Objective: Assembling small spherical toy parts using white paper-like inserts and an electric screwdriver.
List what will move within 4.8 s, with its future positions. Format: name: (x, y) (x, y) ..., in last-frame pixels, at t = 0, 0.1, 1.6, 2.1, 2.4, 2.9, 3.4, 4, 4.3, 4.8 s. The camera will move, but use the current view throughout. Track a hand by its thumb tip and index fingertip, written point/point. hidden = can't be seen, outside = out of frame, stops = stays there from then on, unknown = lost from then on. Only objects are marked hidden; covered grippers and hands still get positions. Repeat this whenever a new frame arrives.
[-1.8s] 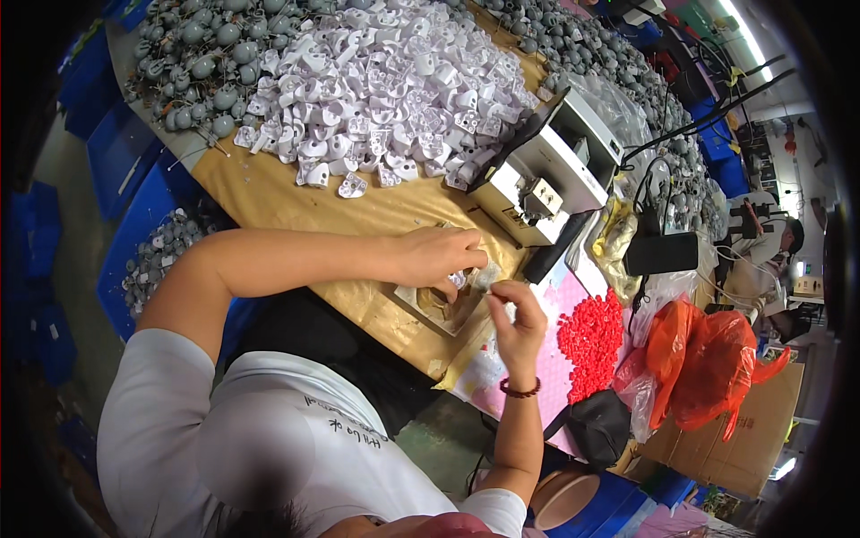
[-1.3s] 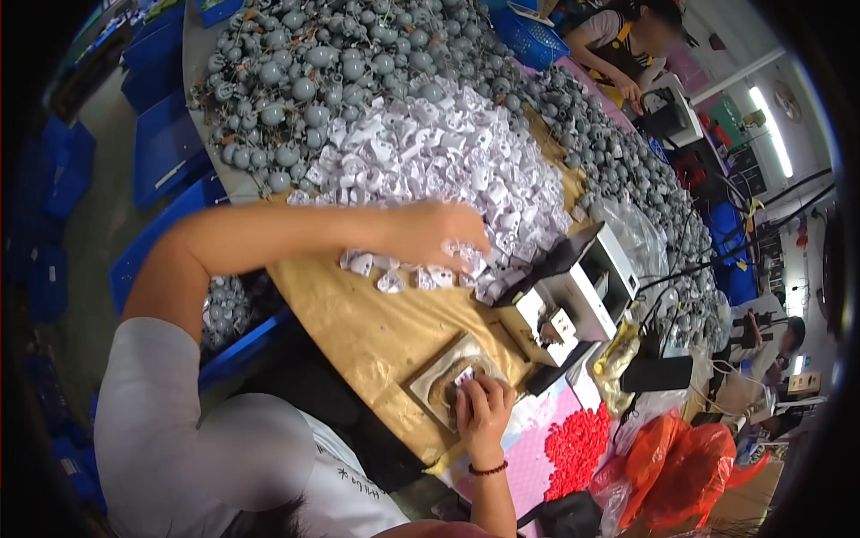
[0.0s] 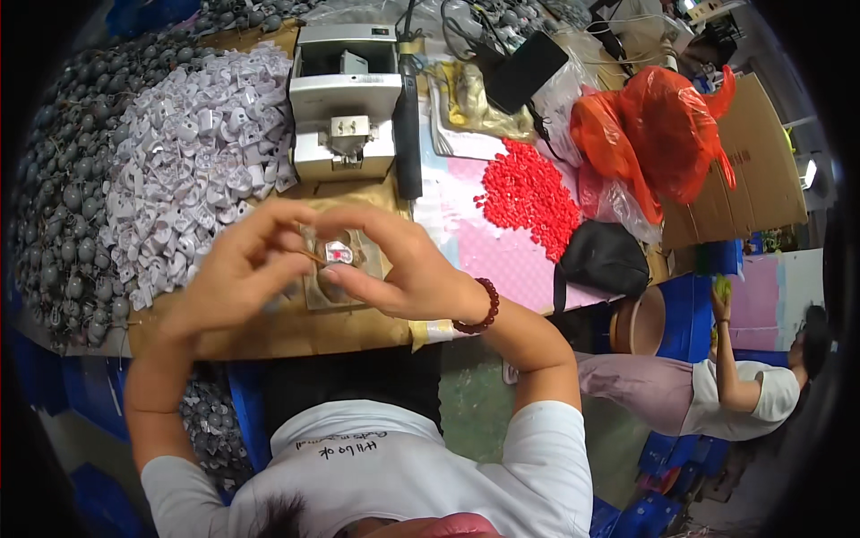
black electric screwdriver: (407, 134) (407, 134) (407, 134) (407, 134) (407, 134) (407, 134) (407, 134) (433, 116) (419, 50) (385, 126)
gray ball toy part with cords: (309, 256) (308, 338) (289, 268) (382, 256) (374, 225) (350, 240) (350, 235) (344, 243) (350, 248) (348, 251)
left hand: (288, 256)/(303, 214) (335, 283)/(345, 248) (323, 287)/(330, 255) (328, 281)/(335, 252) (336, 278)/(339, 257) (338, 284)/(338, 267) (342, 259)/(339, 232) stops
right hand: (342, 261)/(325, 214) (354, 295)/(334, 265) (353, 272)/(343, 258) (381, 264)/(374, 247) (377, 238)/(377, 201) (353, 251)/(359, 226) (351, 245)/(355, 199) (418, 129)/(457, 96) (370, 61)/(411, 11) (329, 176)/(361, 103)

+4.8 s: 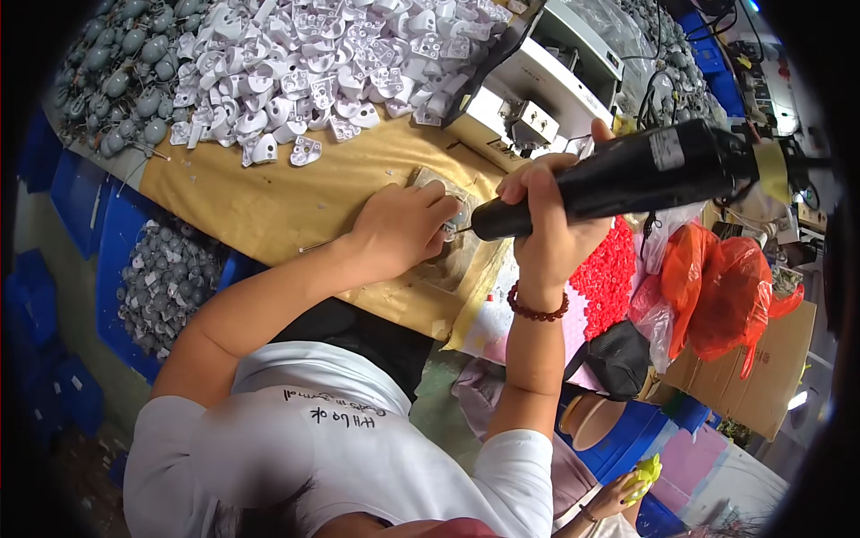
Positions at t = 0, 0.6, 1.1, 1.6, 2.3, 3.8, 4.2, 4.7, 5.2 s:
black electric screwdriver: (618, 178) (587, 241) (574, 213) (550, 182) stops
gray ball toy part with cords: (450, 226) (449, 221) (443, 220) (453, 226) (214, 284) hidden hidden hidden hidden
white plastic toy shell: hidden hidden hidden hidden hidden (444, 240) (439, 220) (446, 232) (445, 233)
small red plastic piece: hidden hidden hidden hidden hidden (496, 232) (443, 225) stops
left hand: (436, 234)/(455, 209) (434, 236)/(446, 214) (434, 230)/(448, 207) (433, 238)/(446, 217) (204, 290)/(228, 272) (432, 254)/(438, 248) (434, 239)/(449, 207) outside outside
right hand: (525, 168)/(590, 121) (472, 216)/(535, 173) (473, 205)/(535, 159) (493, 218)/(508, 195) (552, 234)/(560, 219) (495, 239)/(505, 230) (445, 235)/(449, 229) (452, 243)/(455, 229) (504, 218)/(505, 215)

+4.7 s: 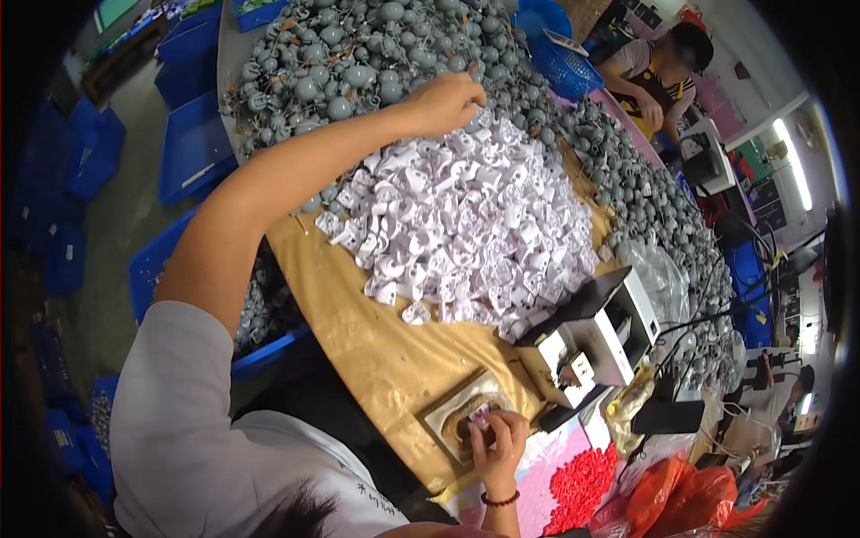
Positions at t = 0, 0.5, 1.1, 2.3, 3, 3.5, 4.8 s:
gray ball toy part with cords: hidden (474, 63) (458, 431) (462, 405) (521, 422) (507, 421) (492, 414)
left hand: (471, 110)/(479, 105) (470, 62)/(472, 57) (519, 428)/(516, 429) (449, 420)/(469, 413) (456, 424)/(473, 414) (455, 423)/(471, 415) (472, 418)/(493, 408)
right hand: (479, 428)/(488, 420) (526, 424)/(527, 423) (517, 440)/(529, 427) (482, 440)/(484, 411) (512, 425)/(527, 411) (505, 429)/(508, 414) (589, 391)/(603, 388)

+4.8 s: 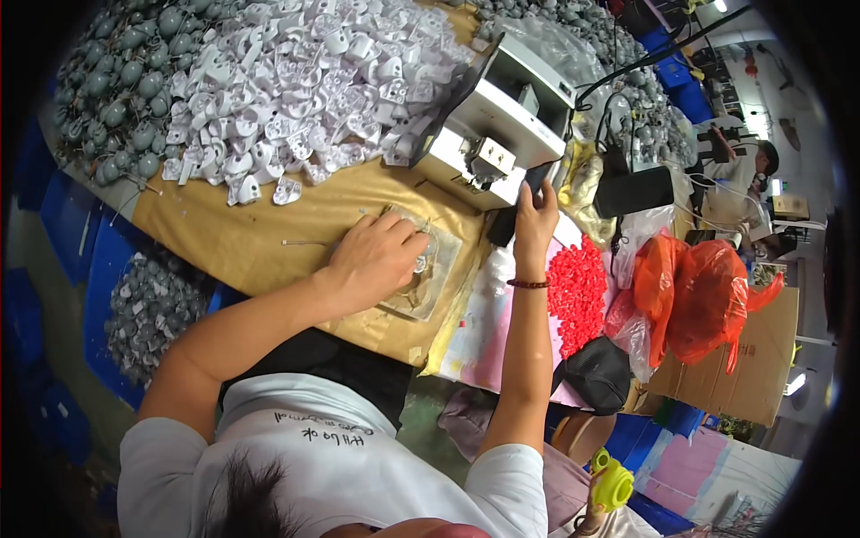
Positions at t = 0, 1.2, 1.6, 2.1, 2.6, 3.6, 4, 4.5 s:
black electric screwdriver: (517, 206) (551, 224) (540, 240) (534, 275) (533, 253) (509, 211) stops
gray ball toy part with cords: (423, 252) (420, 254) (418, 255) (415, 259) (416, 257) (408, 254) (202, 307) hidden
left hand: (406, 267)/(420, 244) (408, 264)/(411, 250) (407, 266)/(411, 251) (408, 264)/(414, 249) (404, 264)/(413, 245) (374, 273)/(395, 256) (214, 316)/(225, 289) (290, 224)/(296, 214)
right hand: (526, 185)/(542, 177) (458, 218)/(538, 167) (443, 235)/(522, 174) (425, 256)/(491, 202) (433, 245)/(477, 198) (450, 229)/(441, 221) (532, 272)/(535, 261) (544, 277)/(543, 271)

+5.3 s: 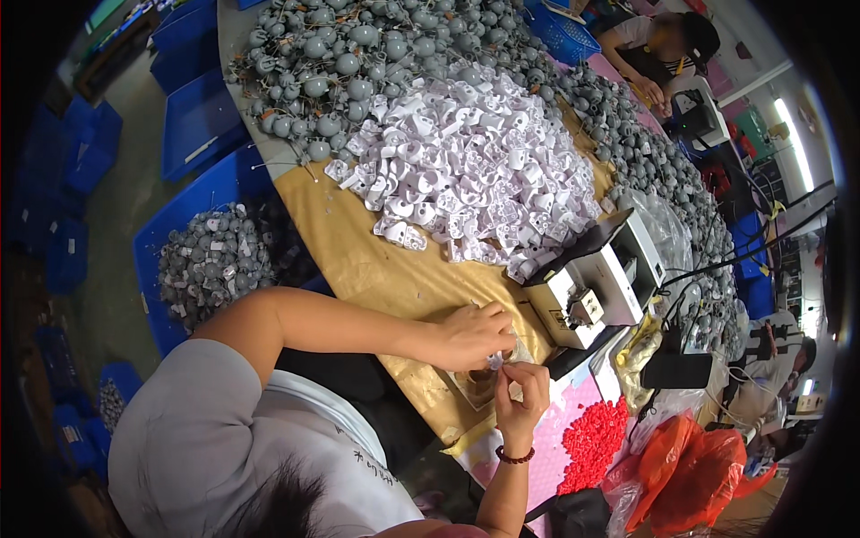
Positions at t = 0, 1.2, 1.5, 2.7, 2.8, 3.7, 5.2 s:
gray ball toy part with cords: hidden (530, 27) (606, 57) (452, 377) (451, 376) (465, 324) (505, 350)
left hand: (480, 362)/(500, 347) (518, 41)/(528, 22) (584, 88)/(596, 73) (447, 391)/(471, 378) (447, 390)/(470, 377) (464, 365)/(495, 352) (464, 361)/(483, 354)
right hand: (502, 374)/(508, 371) (484, 374)/(498, 359) (519, 376)/(541, 357) (496, 382)/(500, 372) (495, 379)/(499, 369) (495, 386)/(496, 365) (495, 355)/(513, 351)

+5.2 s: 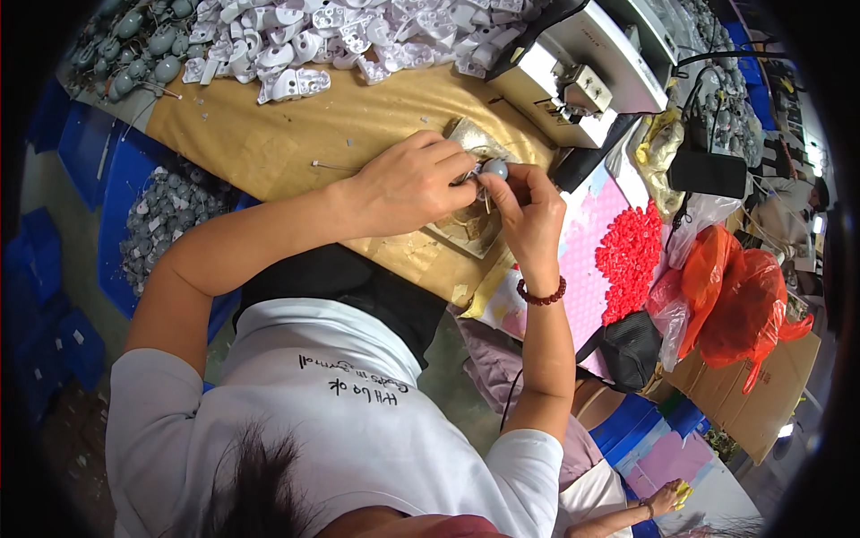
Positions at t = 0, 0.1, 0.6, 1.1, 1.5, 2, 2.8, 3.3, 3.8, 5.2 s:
black electric screwdriver: (589, 156) (589, 156) (589, 156) (589, 156) (589, 156) (725, 178) (668, 190) (663, 229) (655, 251) (611, 151)
white plastic toy shell: (473, 175) (474, 168) (490, 188) (490, 190) (490, 191) (488, 190) (491, 184) (488, 185) (486, 182) hidden
left hand: (443, 202)/(464, 185) (447, 198)/(468, 182) (473, 187)/(490, 172) (477, 191)/(494, 173) (475, 187)/(495, 172) (470, 193)/(491, 174) (473, 187)/(494, 167) (471, 189)/(493, 167) (469, 188)/(490, 168) (470, 194)/(490, 176)
right hand: (482, 180)/(505, 169) (483, 179)/(509, 164) (592, 222)/(633, 191) (441, 349)/(466, 347) (645, 138)/(645, 130) (765, 169)/(783, 150) (607, 149)/(678, 110) (550, 180)/(626, 140) (534, 197)/(593, 168) (510, 170)/(512, 163)

